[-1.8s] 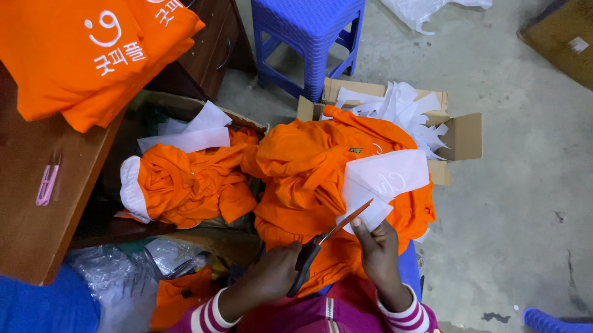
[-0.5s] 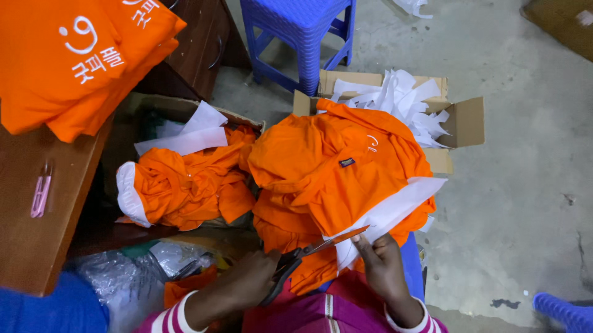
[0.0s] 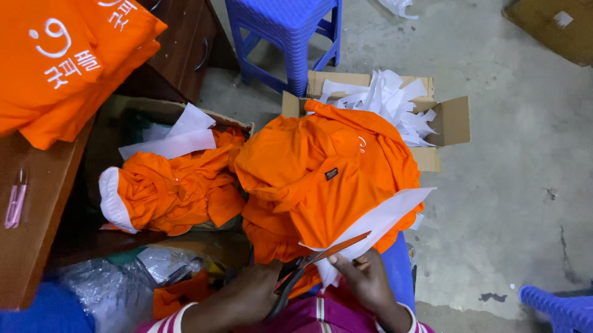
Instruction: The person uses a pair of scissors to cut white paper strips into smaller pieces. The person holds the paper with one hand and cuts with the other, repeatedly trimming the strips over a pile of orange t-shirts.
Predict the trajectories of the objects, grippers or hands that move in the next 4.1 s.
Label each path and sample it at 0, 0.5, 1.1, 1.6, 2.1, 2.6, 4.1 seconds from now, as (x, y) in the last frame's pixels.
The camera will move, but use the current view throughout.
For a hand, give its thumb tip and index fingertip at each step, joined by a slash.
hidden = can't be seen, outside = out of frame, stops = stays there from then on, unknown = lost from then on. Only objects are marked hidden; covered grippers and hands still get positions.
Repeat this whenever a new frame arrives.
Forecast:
black-handled scissors: (307, 260) (319, 257) (319, 247) (325, 251) (321, 245) (309, 261) (177, 179)
orange t-shirt: (320, 180) (311, 183) (312, 182) (302, 188) (299, 184) (289, 190) (165, 188)
white paper strip: (372, 228) (363, 237) (365, 235) (365, 243) (354, 254) (338, 259) (363, 191)
left hand: (285, 299)/(280, 288) (303, 292)/(295, 284) (309, 280)/(298, 267) (303, 285)/(304, 271) (296, 280)/(290, 260) (285, 306)/(285, 294) (174, 198)/(154, 195)
right hand: (333, 260)/(351, 278) (321, 276)/(325, 287) (356, 249)/(374, 267) (339, 263)/(339, 270) (376, 251)/(371, 233) (336, 272)/(331, 273) (400, 186)/(403, 195)

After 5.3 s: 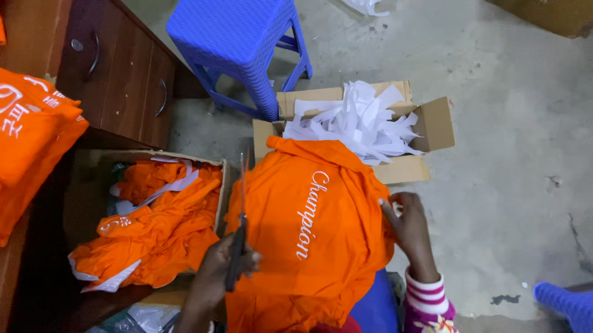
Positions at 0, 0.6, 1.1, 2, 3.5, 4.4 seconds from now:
black-handled scissors: (243, 220) (259, 251) (303, 271) (183, 215) (284, 227) (169, 215)
orange t-shirt: (310, 227) (296, 265) (284, 250) (262, 252) (241, 264) (287, 283)
white paper strip: hidden hidden hidden hidden (323, 229) (301, 267)
left hand: (261, 261)/(249, 255) (298, 312)/(282, 273) outside/(302, 319) (217, 244)/(202, 239) (306, 279)/(300, 265) (212, 246)/(212, 236)
right hand: (380, 205)/(385, 207) (288, 319)/(298, 317) (338, 240)/(337, 216) (287, 284)/(284, 276) (333, 231)/(338, 241) (397, 276)/(394, 252)

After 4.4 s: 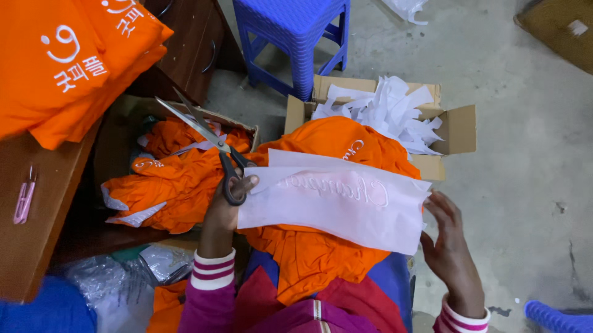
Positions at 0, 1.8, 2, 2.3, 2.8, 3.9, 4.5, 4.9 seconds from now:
black-handled scissors: (223, 146) (297, 86) (233, 93) (270, 128) (284, 102) (283, 301) (312, 257) (319, 243)
orange t-shirt: (320, 227) (297, 211) (311, 195) (312, 200) (309, 199) (299, 186) (295, 180) (290, 180)
white paper strip: (334, 215) (319, 197) (350, 166) (350, 171) (348, 177) (358, 169) (359, 176) (356, 180)
left hand: (257, 182)/(256, 175) (299, 121)/(290, 117) (270, 129)/(259, 126) (295, 161)/(279, 146) (314, 141)/(300, 125) outside (306, 313)/(297, 324) (321, 288)/(318, 292)
right hand: (420, 236)/(425, 208) (359, 247)/(344, 223) (402, 207)/(384, 202) (398, 215)/(393, 218) (371, 245)/(368, 239) (354, 244)/(351, 223) (345, 245)/(343, 239) (339, 247)/(338, 261)

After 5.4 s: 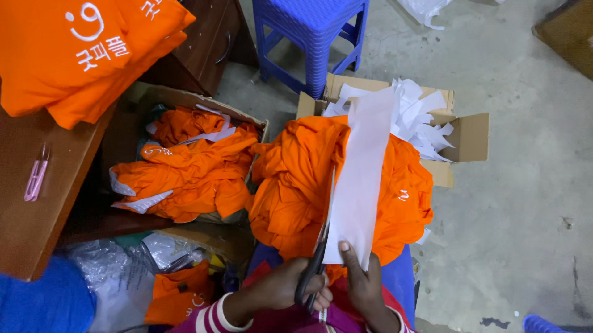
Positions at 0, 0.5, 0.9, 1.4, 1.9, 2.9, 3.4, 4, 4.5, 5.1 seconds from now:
black-handled scissors: (324, 236) (321, 208) (318, 180) (283, 97) (303, 89) (261, 113) (272, 173) (284, 183) (304, 217) (298, 256)
orange t-shirt: (301, 176) (294, 174) (292, 172) (298, 187) (326, 183) (322, 193) (317, 192) (302, 182) (296, 180) (298, 177)
white paper strip: (361, 178) (343, 174) (337, 175) (339, 178) (437, 141) hidden hidden hidden hidden hidden
white paper strip: hidden hidden hidden hidden (344, 183) (337, 179) (373, 178) (340, 169) (353, 169) (362, 181)
left hand: (327, 288)/(327, 292) (327, 259)/(318, 269) (323, 221)/(328, 232) (311, 129)/(311, 137) (331, 130)/(325, 115) (302, 133)/(292, 142) (305, 212)/(303, 201) (307, 215)/(296, 207) (317, 256)/(311, 240) (287, 295)/(277, 294)
right hand: (345, 249)/(346, 272) (339, 254)/(335, 261) (337, 250)/(334, 262) (348, 253)/(338, 237) (439, 166)/(435, 167) (387, 233)/(379, 229) (458, 174)/(460, 188) (357, 201)/(368, 185) (328, 214)/(327, 217) (356, 202)/(349, 207)

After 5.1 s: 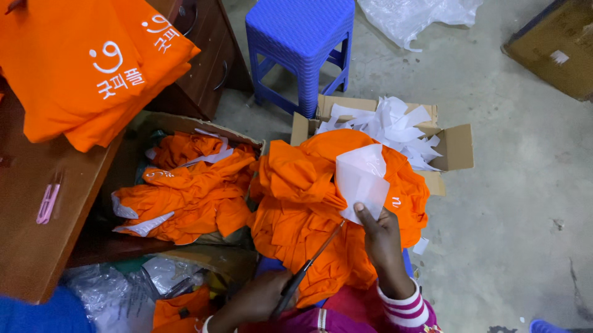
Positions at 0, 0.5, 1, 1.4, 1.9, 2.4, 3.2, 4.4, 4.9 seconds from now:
black-handled scissors: (307, 266) (327, 244) (302, 250) (308, 272) (322, 265) (330, 265) (334, 260) (347, 250) (343, 250)
orange t-shirt: (304, 190) (304, 187) (312, 186) (320, 191) (321, 194) (320, 194) (320, 196) (321, 200) (324, 198)
white paper strip: (363, 190) (366, 189) (368, 200) (379, 211) (386, 217) (383, 227) (390, 222) (393, 225) (397, 231)
left hand: (298, 306)/(289, 306) (317, 279)/(309, 286) (274, 276)/(274, 274) (294, 309)/(289, 302) (309, 303)/(302, 292) (318, 300)/(315, 283) (320, 298)/(317, 289) (343, 279)/(354, 245) (339, 269)/(332, 256)
right hand: (359, 210)/(353, 215) (356, 217)/(346, 223) (370, 210)/(369, 225) (365, 235)/(361, 225) (364, 248)/(359, 237) (359, 264)/(353, 257) (371, 254)/(381, 272) (354, 274)/(358, 285) (384, 263)/(388, 241)

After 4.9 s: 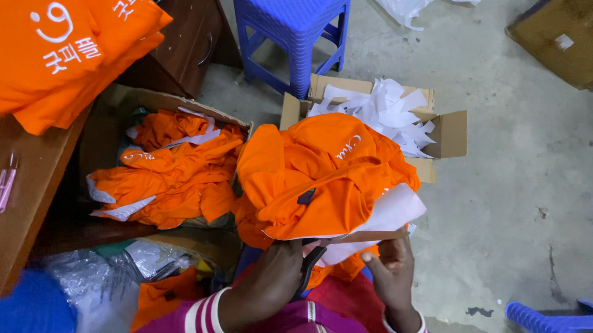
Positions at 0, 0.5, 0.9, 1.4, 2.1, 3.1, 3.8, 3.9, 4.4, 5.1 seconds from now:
black-handled scissors: (324, 241) (327, 241) (314, 240) (306, 254) (307, 160) (220, 163) (322, 159) (330, 156) (307, 149) (331, 181)
orange t-shirt: (301, 192) (299, 192) (299, 188) (290, 189) (267, 178) (169, 179) (172, 184) stops
orange t-shirt: (341, 146) (341, 146) (341, 146) (341, 146) (341, 146) (341, 146) (335, 174) (326, 176) (334, 185) (329, 184)
white paper strip: (380, 224) (376, 226) (361, 245) (343, 249) (329, 230) (420, 120) hidden hidden hidden hidden
left hand: (319, 262)/(313, 247) (307, 275)/(301, 262) (304, 261)/(284, 253) (285, 296)/(278, 283) (295, 178)/(283, 169) (217, 186)/(204, 188) (326, 194)/(311, 183) (341, 190)/(320, 168) (318, 187)/(314, 173) (335, 228)/(327, 205)
right hand: (364, 257)/(370, 233) (348, 248)/(358, 263) (369, 246)/(368, 218) (334, 262)/(326, 258) (354, 243)/(360, 217) (431, 115)/(428, 116) (383, 156)/(393, 169) (384, 160)/(385, 170) (408, 171)/(415, 169) (358, 184)/(360, 171)

